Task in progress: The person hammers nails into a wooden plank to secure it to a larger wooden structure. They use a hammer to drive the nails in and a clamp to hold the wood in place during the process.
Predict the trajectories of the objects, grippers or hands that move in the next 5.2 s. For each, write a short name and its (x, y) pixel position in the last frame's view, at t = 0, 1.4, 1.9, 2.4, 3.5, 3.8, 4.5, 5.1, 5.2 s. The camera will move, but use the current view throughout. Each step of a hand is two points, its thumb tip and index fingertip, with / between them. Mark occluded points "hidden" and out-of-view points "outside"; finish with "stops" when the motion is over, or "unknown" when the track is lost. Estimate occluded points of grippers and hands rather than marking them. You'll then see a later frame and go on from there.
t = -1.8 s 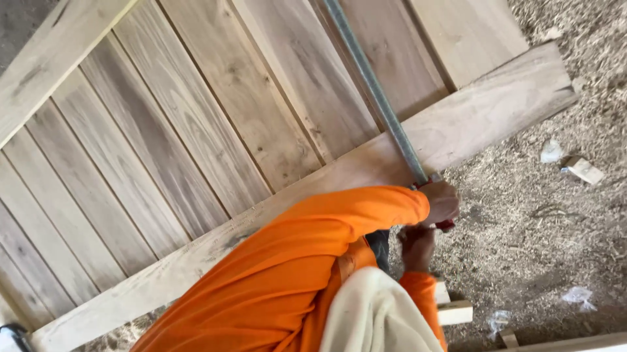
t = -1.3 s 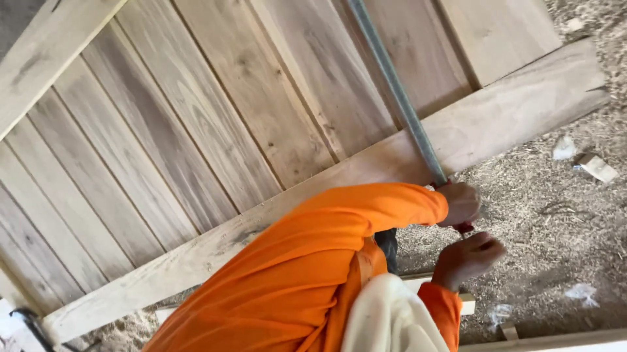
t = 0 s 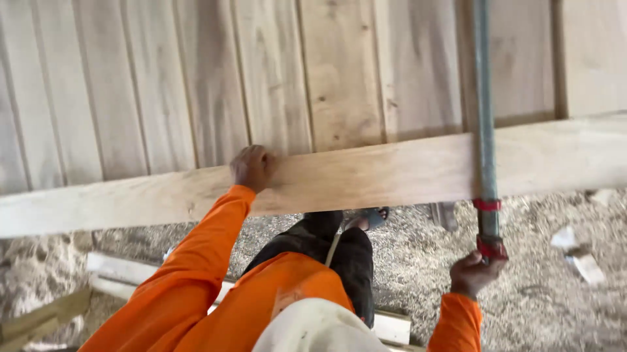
claw hammer with dark handle: hidden hidden hidden hidden (409, 323) (426, 274) (432, 262) (456, 291) (460, 296)
metal pipe clamp with red jaws: (485, 127) hidden hidden (527, 145) stops
left hand: (278, 153)/(269, 158) (32, 208)/(36, 216) unknown

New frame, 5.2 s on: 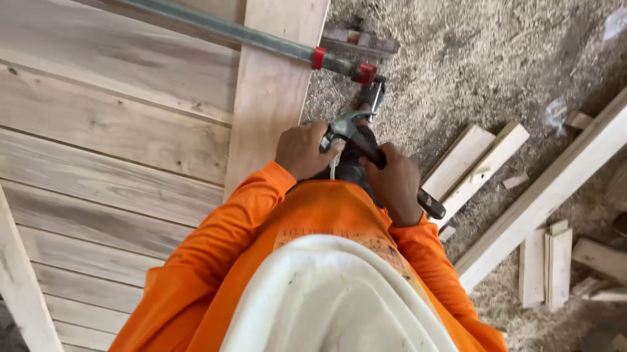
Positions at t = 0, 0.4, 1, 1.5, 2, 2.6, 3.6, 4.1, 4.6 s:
claw hammer with dark handle: (370, 152) (397, 122) (435, 12) outside (463, 112) outside outside (429, 62) (444, 83)
left hand: (340, 148)/(323, 138) (370, 90)/(340, 97) outside (247, 6)/(236, 13) (249, 31)/(234, 22) outside outside (235, 20)/(234, 50) (251, 142)/(247, 156)
right hand: (361, 163)/(377, 156) (402, 143)/(410, 132) (448, 27)/(464, 16) (446, 40)/(461, 52) (457, 119)/(452, 131) outside outside (416, 85)/(426, 93) (421, 86)/(444, 95)

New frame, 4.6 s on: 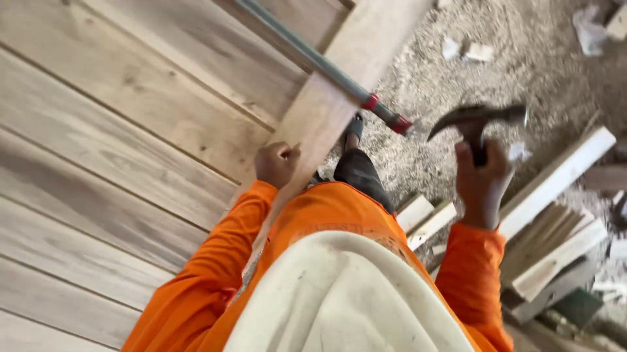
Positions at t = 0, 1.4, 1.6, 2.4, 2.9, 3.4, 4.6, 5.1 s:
claw hammer with dark handle: (476, 145) (420, 98) (411, 108) (406, 159) (376, 158) (370, 167) (462, 79) (505, 48)
left hand: (302, 146)/(289, 157) (401, 69)/(403, 71) (410, 86)/(411, 86) (363, 126)/(367, 132) (346, 151)/(351, 160) (338, 164)/(339, 175) (285, 70)/(285, 80) (268, 63)/(274, 77)
right hand: (462, 142)/(471, 153) (426, 89)/(439, 111) (418, 98)/(430, 121) (385, 146)/(391, 147) (380, 161)/(377, 171) (377, 164)/(378, 185) (461, 53)/(459, 63) (514, 31)/(522, 37)

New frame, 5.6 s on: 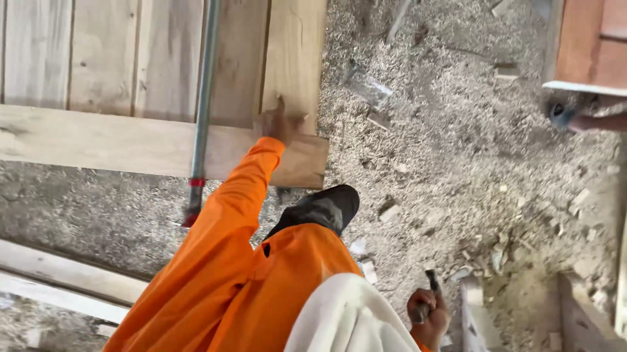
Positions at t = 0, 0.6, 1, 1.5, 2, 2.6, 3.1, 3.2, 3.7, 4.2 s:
claw hammer with dark handle: (428, 296) (464, 108) outside outside outside outside outside outside outside outside
left hand: (305, 117)/(278, 92) (300, 109)/(284, 93) (303, 69)/(286, 68) outside outside outside outside outside outside outside
right hand: (440, 288)/(437, 295) (466, 94)/(462, 103) outside outside outside outside outside outside outside outside

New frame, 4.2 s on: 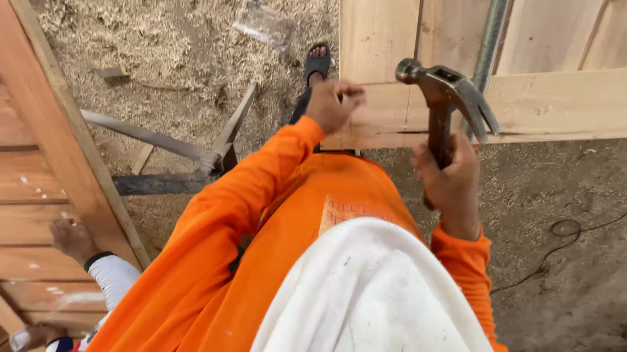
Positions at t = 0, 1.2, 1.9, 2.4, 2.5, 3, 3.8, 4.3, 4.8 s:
claw hammer with dark handle: (440, 127) (395, 115) (428, 87) (398, 127) (394, 124) (435, 130) (438, 134) (470, 91) (493, 95)
handful of small nails: (345, 96) (304, 87) (293, 79) (306, 72) (308, 71) (338, 76) (387, 84) (327, 90) (278, 95)
left hand: (366, 101)/(366, 97) (299, 74)/(307, 60) (292, 70)/(296, 67) (302, 58)/(308, 61) (302, 58)/(306, 59) (336, 70)/(336, 68) (396, 82)/(393, 81) (366, 69)/(364, 61) (276, 85)/(280, 81)
right hand: (416, 140)/(427, 148) (400, 129)/(412, 129) (404, 124)/(422, 109) (395, 140)/(402, 145) (389, 138)/(397, 139) (413, 151)/(416, 151) (429, 147)/(430, 158) (460, 115)/(460, 123) (461, 136)/(458, 145)

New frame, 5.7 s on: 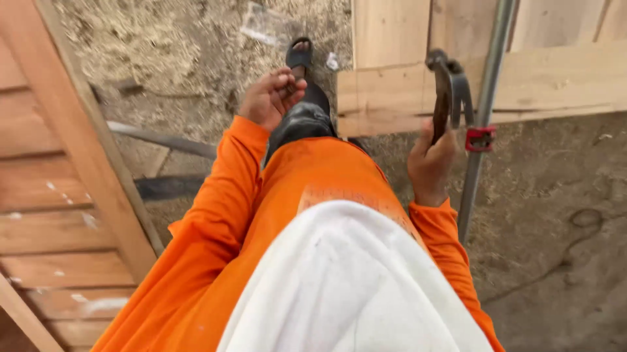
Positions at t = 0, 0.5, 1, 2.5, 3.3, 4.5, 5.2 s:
claw hammer with dark handle: (443, 108) (386, 34) outside outside outside outside outside
handful of small nails: (286, 90) hidden hidden outside hidden outside outside
left hand: (280, 85)/(286, 78) outside outside outside outside outside outside
right hand: (421, 127)/(427, 127) (372, 38)/(376, 62) outside outside outside outside outside

